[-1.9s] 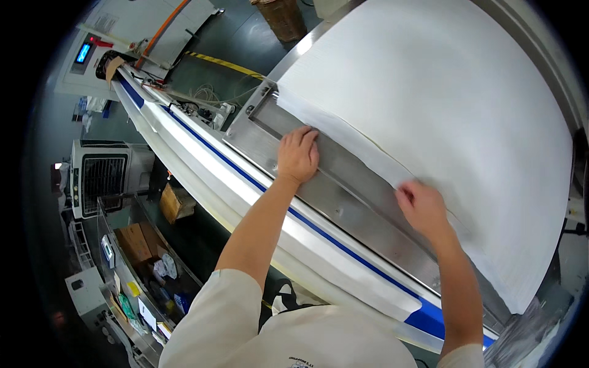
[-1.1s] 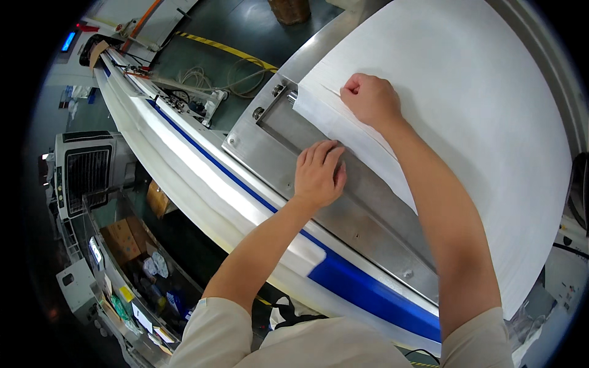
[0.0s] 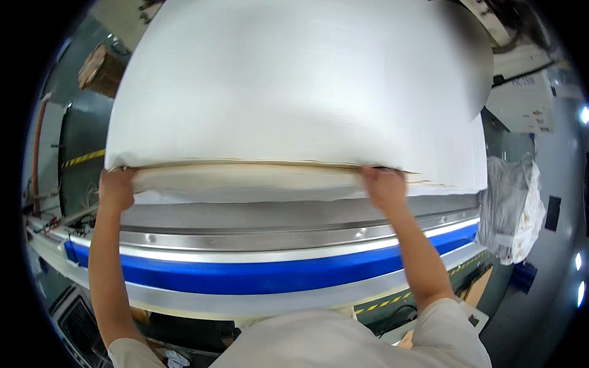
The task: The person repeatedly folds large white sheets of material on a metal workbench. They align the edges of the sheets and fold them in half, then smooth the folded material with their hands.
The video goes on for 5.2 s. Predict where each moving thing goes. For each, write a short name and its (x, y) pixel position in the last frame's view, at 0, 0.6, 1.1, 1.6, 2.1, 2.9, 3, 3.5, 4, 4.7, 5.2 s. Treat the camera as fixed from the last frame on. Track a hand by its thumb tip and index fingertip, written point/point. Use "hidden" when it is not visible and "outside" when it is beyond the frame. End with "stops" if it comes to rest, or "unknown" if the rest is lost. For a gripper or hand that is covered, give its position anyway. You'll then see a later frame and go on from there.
bundle of folded white sheets: (290, 178) (361, 194) (340, 193) (327, 251) (312, 283) (323, 273) (325, 278) (274, 282) stops
bundle of folded white sheets: hidden hidden hidden (344, 171) (344, 171) (344, 171) (344, 171) (344, 171) (344, 171) (344, 171) (213, 154)
left hand: (123, 192)/(127, 175) (104, 179)/(105, 179) (106, 187)/(111, 180) (94, 252)/(100, 242) (127, 285)/(126, 281) (306, 251)/(311, 240) (364, 262)/(368, 253) (264, 213)/(262, 207) (172, 198)/(166, 186) (182, 197)/(172, 184) (131, 176)/(119, 156)
right hand: (361, 170)/(368, 179) (469, 184)/(470, 194) (486, 203)/(482, 194) (496, 228)/(493, 221) (472, 251)/(472, 252) (449, 264)/(447, 262) (443, 268)/(439, 263) (426, 265)/(427, 265) (316, 202)/(319, 200) (133, 145)/(138, 141) (134, 142)/(139, 140)

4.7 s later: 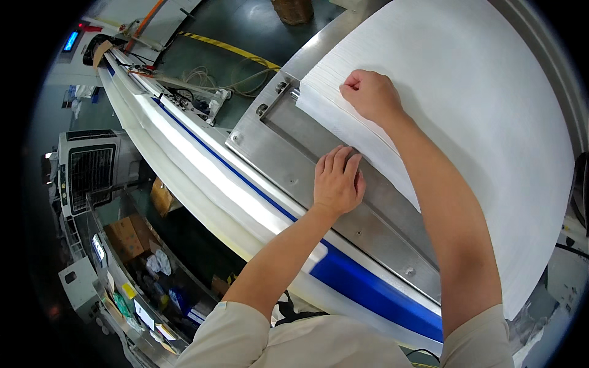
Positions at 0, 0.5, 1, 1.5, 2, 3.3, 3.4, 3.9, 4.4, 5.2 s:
bundle of folded white sheets: (385, 156) (383, 151) (382, 154) (400, 199) (424, 238) (390, 301) (382, 305) (356, 293) (381, 301) (383, 306)
left hand: (357, 174)/(359, 156) (319, 110)/(329, 84) (311, 114)/(320, 98) (295, 118)/(314, 103) (262, 82)/(264, 81) (194, 164)/(201, 163) (196, 182)/(201, 180) (208, 182)/(206, 177) (290, 182)/(293, 170) (429, 329)/(419, 324)
right hand: (346, 87)/(351, 88) (349, 86)/(353, 88) (351, 87)/(355, 88) (432, 207)/(432, 210) (503, 295)/(494, 304) (482, 355)/(482, 350) (474, 357)/(474, 354) (463, 356)/(462, 357) (455, 360)/(457, 358) (434, 352)/(434, 344)

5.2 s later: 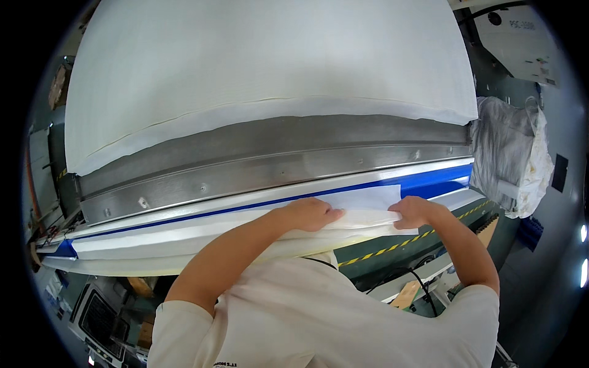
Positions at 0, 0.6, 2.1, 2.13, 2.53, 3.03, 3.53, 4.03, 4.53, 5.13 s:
bundle of folded white sheets: (244, 230) (56, 252) (56, 252) (56, 252) (56, 252) hidden hidden hidden hidden hidden
bundle of folded white sheets: (276, 104) (276, 104) (140, 128) (141, 129) (138, 126) (141, 123) (160, 133) (247, 122) (298, 137) (240, 138)
left hand: (339, 211)/(331, 211) (109, 179)/(103, 175) (88, 167)/(79, 159) (88, 167)/(79, 160) (88, 168)/(77, 161) (88, 163)/(78, 155) (91, 180)/(85, 169) (83, 177)/(87, 166) (80, 179)/(81, 173) (61, 206)/(65, 196)
right hand: (397, 225)/(392, 214) (364, 181)/(370, 183) (85, 135)/(89, 130) (85, 135)/(89, 130) (84, 135)/(89, 131) (85, 135)/(90, 130) (94, 154)/(100, 148) (386, 91)/(390, 107) (462, 128)/(465, 129) (494, 141)/(490, 133)

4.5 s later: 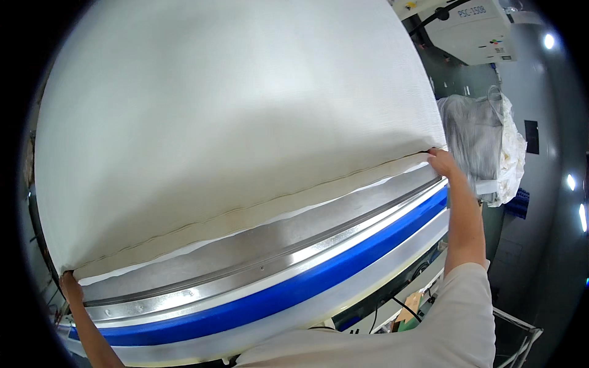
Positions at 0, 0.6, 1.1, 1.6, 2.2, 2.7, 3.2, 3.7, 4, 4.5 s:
bundle of folded white sheets: (267, 210) (214, 238) (260, 304) (228, 312) (244, 308) (200, 323) stops
left hand: (71, 277)/(70, 271) (66, 313)/(65, 302) (118, 351)/(118, 347) (103, 347)/(102, 346) (229, 286)/(230, 276) (136, 284)/(131, 276) (111, 279)/(101, 272) (114, 277)/(101, 271) (108, 280)/(94, 273) (76, 274)/(66, 268)
right hand: (428, 154)/(430, 153) (462, 158)/(456, 151) (449, 212)/(447, 210) (444, 214)/(444, 213) (394, 257)/(389, 245) (380, 247)/(382, 244) (131, 266)/(136, 259) (66, 251)/(68, 244) (65, 247)/(67, 242) (65, 246)/(67, 241)

